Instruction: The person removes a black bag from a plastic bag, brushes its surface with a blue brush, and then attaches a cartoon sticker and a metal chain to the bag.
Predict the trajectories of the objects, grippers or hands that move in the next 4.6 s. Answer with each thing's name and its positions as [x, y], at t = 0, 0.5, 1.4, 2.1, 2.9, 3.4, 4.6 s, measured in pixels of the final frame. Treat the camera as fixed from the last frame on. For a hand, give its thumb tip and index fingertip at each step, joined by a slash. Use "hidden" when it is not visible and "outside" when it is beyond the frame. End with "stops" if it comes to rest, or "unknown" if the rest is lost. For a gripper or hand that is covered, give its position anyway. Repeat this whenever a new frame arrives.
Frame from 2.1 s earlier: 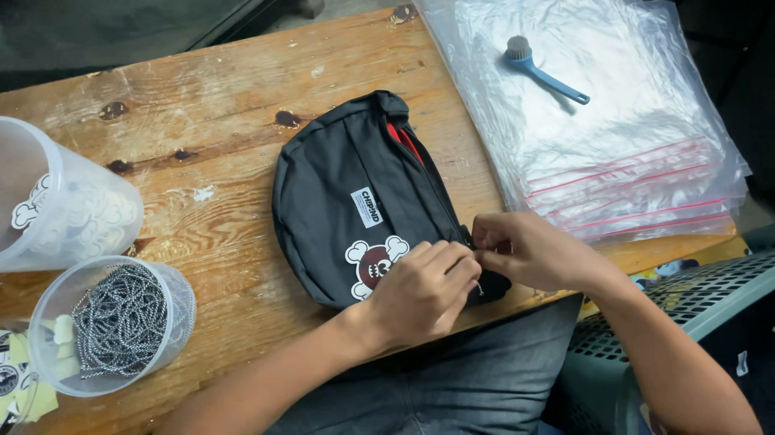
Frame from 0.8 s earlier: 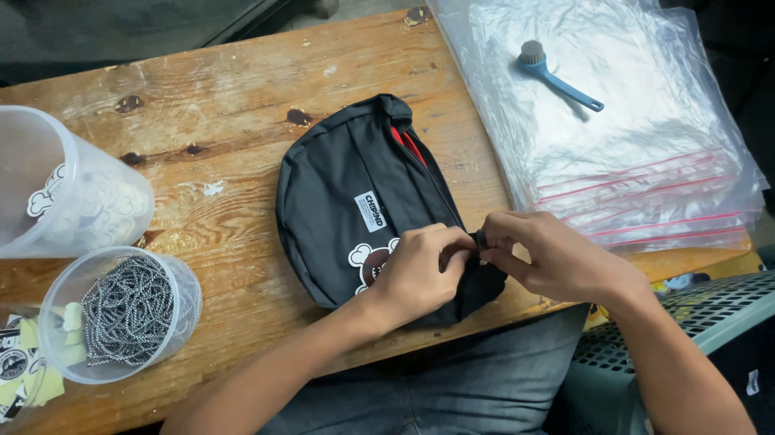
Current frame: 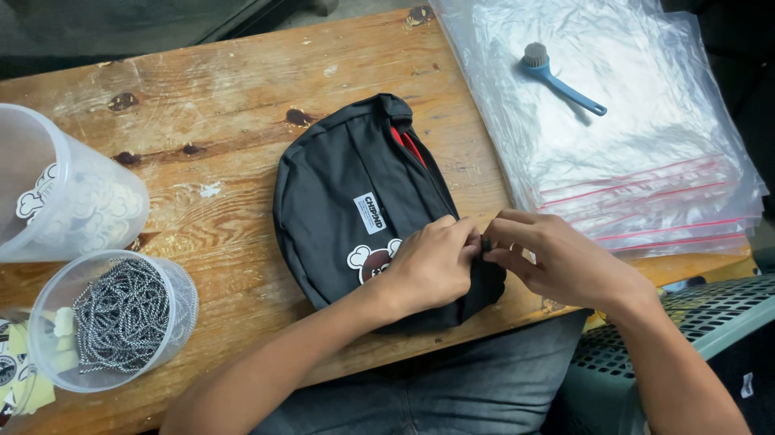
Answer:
cartoon skull sticker tag: [378, 267] [378, 267] [378, 267] [378, 267] [378, 267] [378, 267] [414, 273]
left hand: [470, 251]/[471, 252] [469, 243]/[467, 250] [469, 251]/[478, 258] [471, 250]/[474, 254] [473, 250]/[472, 258] [471, 242]/[473, 249] [426, 266]/[429, 268]
right hand: [489, 254]/[498, 255] [500, 251]/[481, 248] [495, 252]/[480, 249] [495, 257]/[486, 255] [501, 266]/[500, 266] [487, 255]/[488, 257] [479, 224]/[482, 229]

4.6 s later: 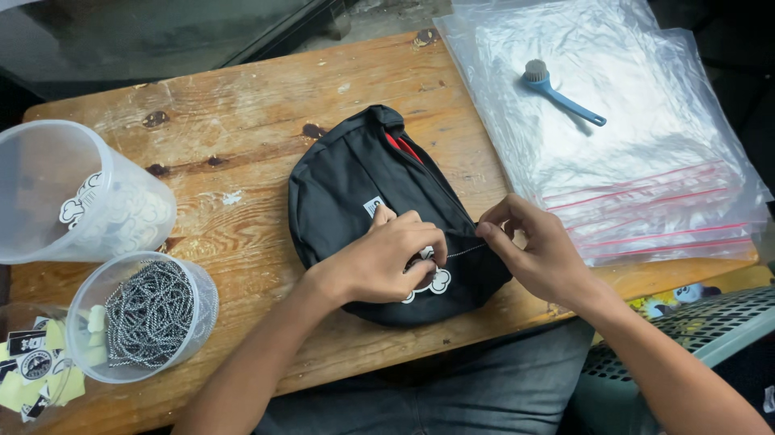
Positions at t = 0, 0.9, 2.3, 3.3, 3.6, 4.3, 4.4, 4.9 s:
cartoon skull sticker tag: [420, 273] [432, 260] [445, 255] [447, 256] [452, 254] stops
short metal ball chain: [464, 250] [467, 243] [462, 244] [461, 237] [464, 232] [473, 238] [472, 239] hidden
left hand: [431, 265]/[434, 267] [451, 241]/[455, 239] [450, 243]/[459, 231] [450, 234]/[456, 236] [449, 239]/[451, 245] [465, 241]/[473, 239] [466, 240]/[473, 241] [463, 245]/[470, 247]
right hand: [482, 225]/[485, 230] [476, 230]/[475, 211] [470, 240]/[467, 237] [467, 233]/[465, 237] [474, 230]/[473, 229] [479, 232]/[480, 247] [478, 232]/[477, 248] [476, 245]/[476, 244]

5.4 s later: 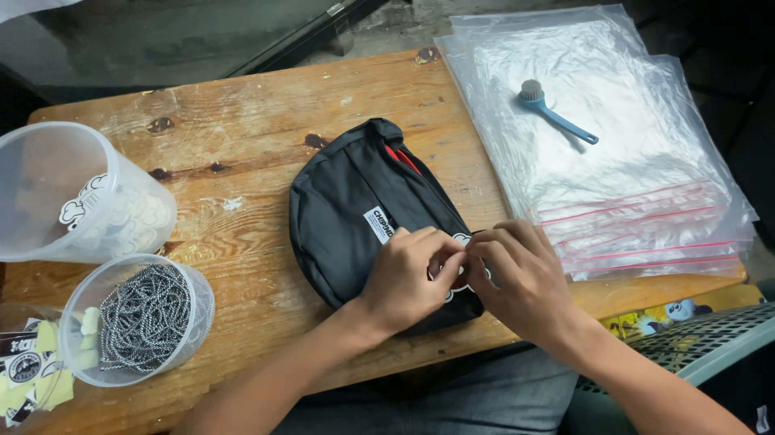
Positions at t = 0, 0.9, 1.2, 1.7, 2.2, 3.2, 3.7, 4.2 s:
black bag with red lining: [381, 225] [381, 225] [381, 225] [381, 225] [381, 225] [381, 225] [352, 235] [600, 295]
cartoon skull sticker tag: [457, 268] [455, 269] [455, 267] [459, 271] [456, 271] [373, 293] [333, 293] [539, 288]
short metal ball chain: hidden [467, 253] [471, 247] [474, 252] hidden hidden [375, 305] [533, 331]
left hand: [462, 251]/[466, 252] [458, 251]/[464, 256] [460, 251]/[464, 252] [469, 249]/[471, 249] [455, 249]/[460, 254] [397, 396]/[393, 376] [335, 362]/[304, 346] [488, 310]/[494, 260]
right hand: [476, 252]/[470, 258] [474, 252]/[470, 256] [481, 249]/[483, 242] [483, 247]/[481, 240] [478, 252]/[480, 255] [388, 263]/[368, 251] [385, 154]/[393, 142] outside

